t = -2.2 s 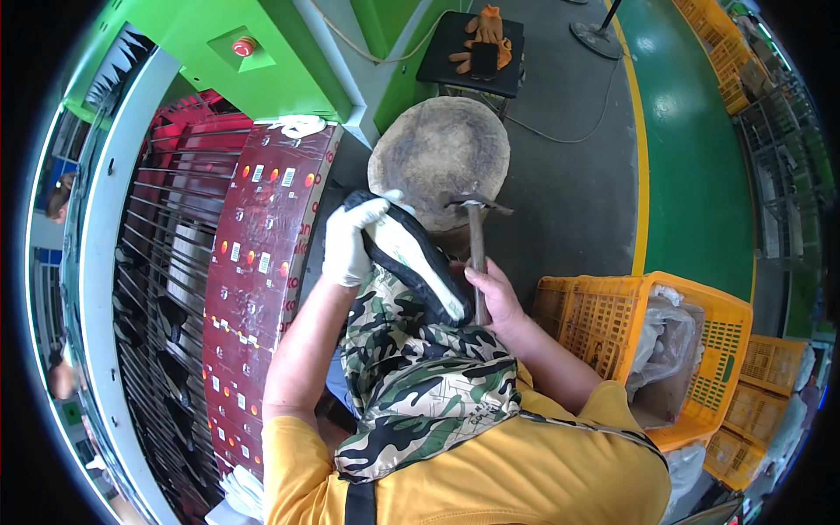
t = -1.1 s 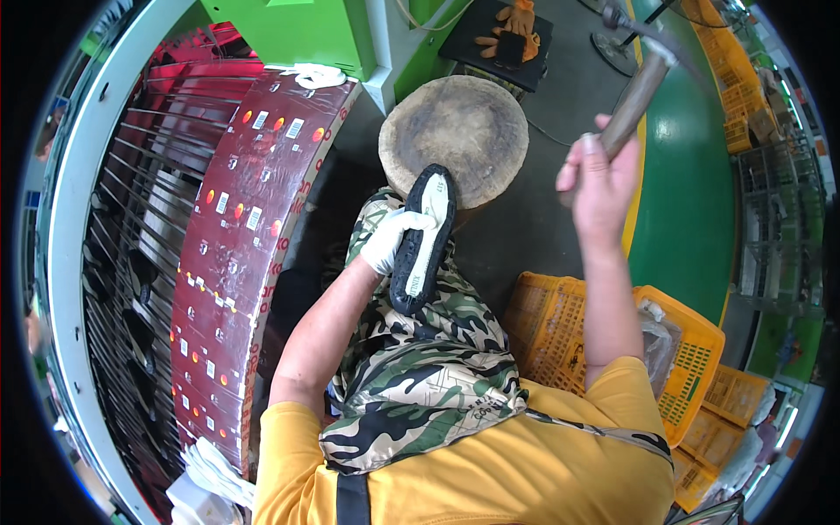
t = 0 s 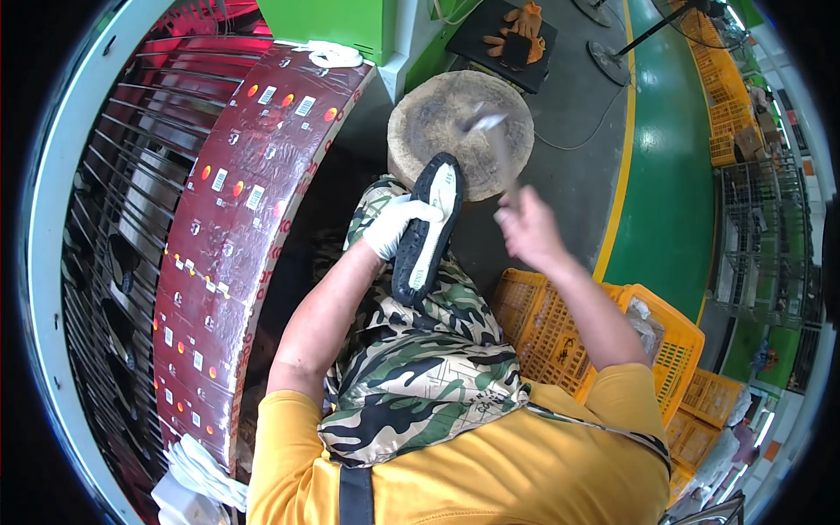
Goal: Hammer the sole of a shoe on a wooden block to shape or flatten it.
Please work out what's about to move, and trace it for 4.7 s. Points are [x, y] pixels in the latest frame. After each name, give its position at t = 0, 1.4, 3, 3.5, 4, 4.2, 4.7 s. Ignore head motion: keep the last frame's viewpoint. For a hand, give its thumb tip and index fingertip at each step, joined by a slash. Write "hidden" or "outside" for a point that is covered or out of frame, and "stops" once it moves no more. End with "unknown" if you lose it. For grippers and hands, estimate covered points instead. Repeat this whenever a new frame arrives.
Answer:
wooden-handled hammer: [504, 160] [490, 183] [518, 160] [472, 180] [497, 175] [487, 183] [494, 194]
right hand: [518, 190]/[520, 187] [507, 218]/[514, 214] [502, 209]/[508, 215] [477, 223]/[484, 222] [486, 218]/[495, 219] [480, 223]/[487, 229] [487, 229]/[491, 241]

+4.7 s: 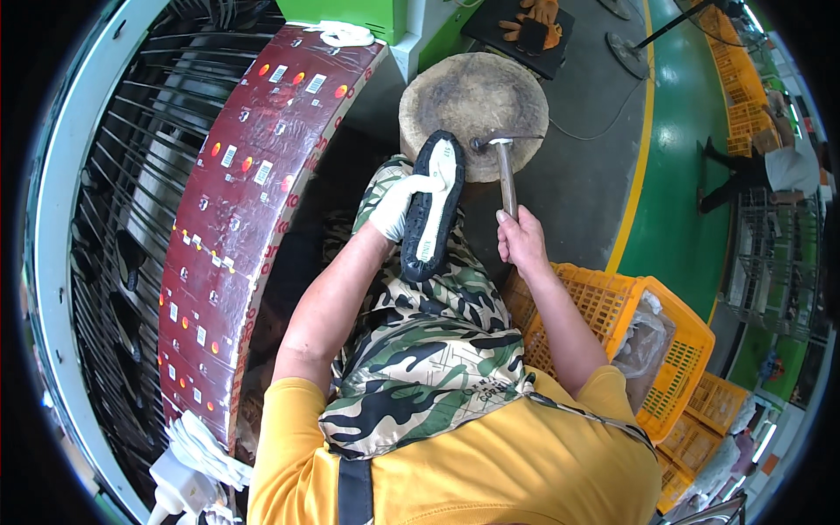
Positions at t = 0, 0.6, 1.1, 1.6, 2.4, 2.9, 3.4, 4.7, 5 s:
wooden-handled hammer: [507, 176] [501, 176] [522, 174] [559, 136] [485, 177] [479, 188] [484, 192] [644, 100] [568, 88]
black shoe with white sole: [432, 206] [430, 208] [445, 201] [414, 105] [400, 137] [397, 171] [407, 193] [434, 158] [430, 156]
left hand: [439, 182]/[449, 185] [435, 190]/[444, 185] [441, 183]/[446, 176] [412, 98]/[397, 82] [403, 148]/[394, 125] [333, 189]/[362, 158] [354, 208]/[365, 178] [417, 195]/[421, 157] [415, 189]/[419, 158]
right hand: [499, 211]/[503, 223] [487, 212]/[491, 217] [506, 210]/[511, 215] [539, 180]/[538, 182] [480, 210]/[494, 216] [478, 222]/[492, 225] [482, 227]/[498, 232] [601, 129]/[601, 121] [541, 144]/[550, 135]

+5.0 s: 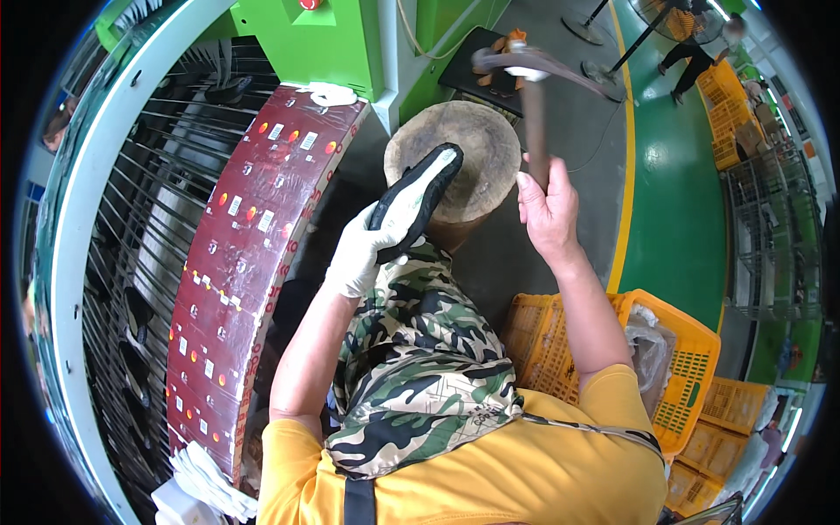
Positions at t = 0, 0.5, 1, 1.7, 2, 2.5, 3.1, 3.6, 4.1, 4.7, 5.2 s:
wooden-handled hammer: [534, 125] [482, 170] [510, 150] [483, 161] [484, 164] [502, 149] [520, 160] [490, 168] [483, 180] [488, 173] [488, 172]
black shoe with white sole: [415, 201] [411, 198] [402, 199] [405, 201] [404, 203] [404, 204] [396, 199] [390, 205] [378, 236] [232, 268] [133, 257]
left hand: [403, 231]/[406, 203] [397, 223]/[403, 200] [391, 226]/[397, 204] [393, 231]/[397, 207] [394, 235]/[393, 206] [399, 239]/[392, 206] [386, 232]/[393, 207] [391, 231]/[393, 215] [383, 265]/[383, 240] [235, 302]/[243, 275] [138, 262]/[140, 250]
right hand: [514, 180]/[523, 171] [496, 195]/[509, 189] [493, 193]/[496, 191] [488, 196]/[496, 194] [482, 195]/[492, 199] [484, 195]/[490, 201] [499, 198]/[499, 209] [488, 204]/[495, 211] [482, 213]/[487, 215] [487, 201]/[492, 207] [487, 203]/[492, 206]

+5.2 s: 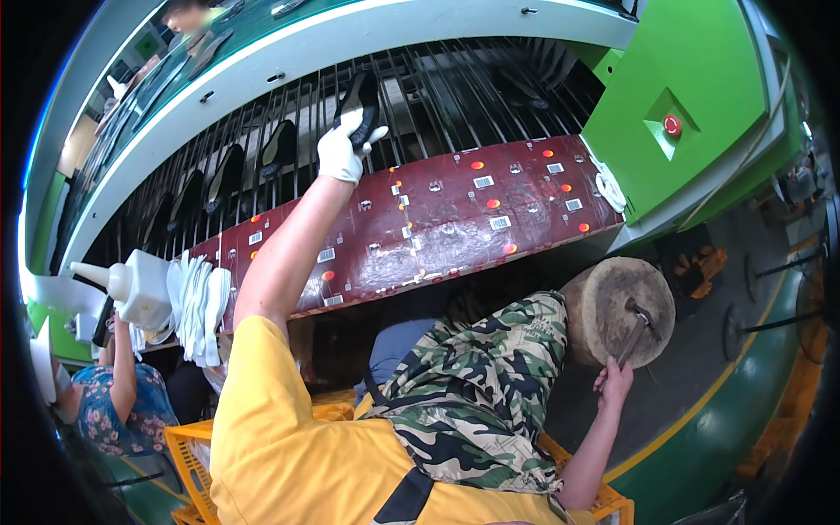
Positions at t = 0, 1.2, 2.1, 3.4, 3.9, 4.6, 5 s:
left hand: [355, 118]/[363, 111] [382, 124]/[376, 126] [425, 159]/[419, 145] [420, 159]/[410, 148] [423, 161]/[412, 151] [430, 157]/[415, 147] [433, 157]/[412, 137]
right hand: [611, 357]/[611, 362] [609, 373]/[612, 378] [595, 355]/[602, 362] [594, 354]/[603, 363] [596, 355]/[603, 363] [603, 359]/[606, 367] [602, 358]/[607, 365]

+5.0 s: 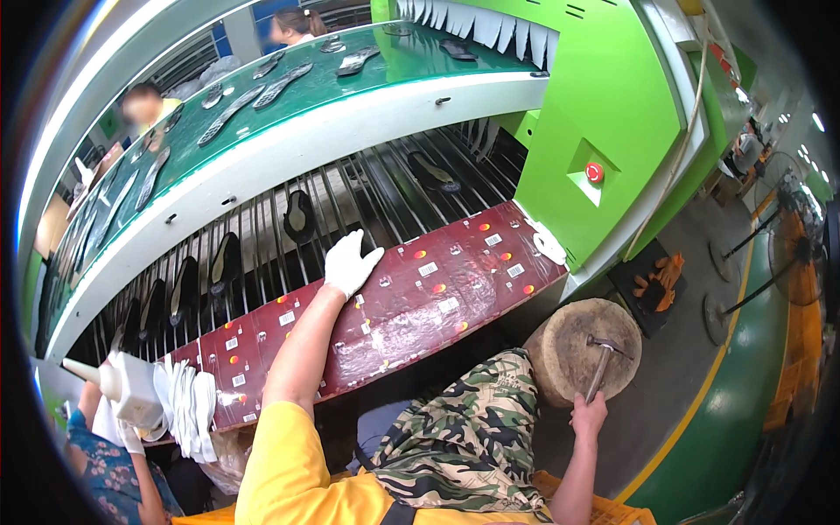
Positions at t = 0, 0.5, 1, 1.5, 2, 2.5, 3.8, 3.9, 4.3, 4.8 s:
wooden-handled hammer: [598, 371] [598, 370] [598, 374] [598, 373] [595, 379] [584, 373] [693, 346] [691, 346] [679, 330] [678, 325]
black shoe with white sole: [433, 172] [433, 172] [433, 172] [433, 172] [433, 172] [420, 184] [616, 327] [618, 329] [617, 324] [626, 330]
left hand: [379, 250]/[358, 232] [382, 251]/[359, 234] [384, 252]/[361, 238] [382, 252]/[365, 248] [414, 186]/[413, 200] [424, 184]/[428, 186] [625, 325]/[626, 300] [627, 325]/[628, 302] [630, 321]/[628, 299] [641, 335]/[642, 308]
right hand: [578, 394]/[584, 399] [577, 394]/[584, 396] [578, 396]/[584, 399] [576, 397]/[582, 402] [572, 403]/[579, 408] [568, 400]/[580, 404] [658, 387]/[666, 376] [659, 385]/[669, 373] [664, 375]/[681, 359] [669, 376]/[686, 352]

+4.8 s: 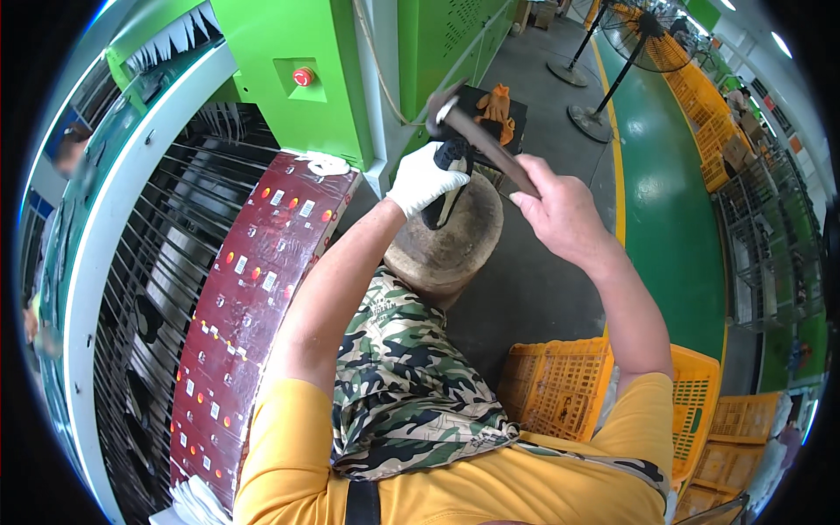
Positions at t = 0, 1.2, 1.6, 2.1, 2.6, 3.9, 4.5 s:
wooden-handled hammer: [486, 144] [618, 130] [575, 143] [580, 141] [592, 137] [543, 177] [496, 233]
black shoe with white sole: [446, 184] [431, 311] [428, 311] [428, 313] [425, 312] [429, 311] [427, 305]
left hand: [467, 178]/[454, 153] [436, 289]/[442, 292] [433, 290]/[441, 293] [433, 293]/[440, 294] [429, 291]/[438, 294] [434, 290]/[439, 292] [430, 280]/[438, 280]
right hand: [517, 200]/[519, 165] [576, 158]/[576, 147] [557, 180]/[558, 171] [541, 199]/[546, 191] [566, 163]/[567, 149] [531, 244]/[534, 243] [499, 271]/[507, 278]

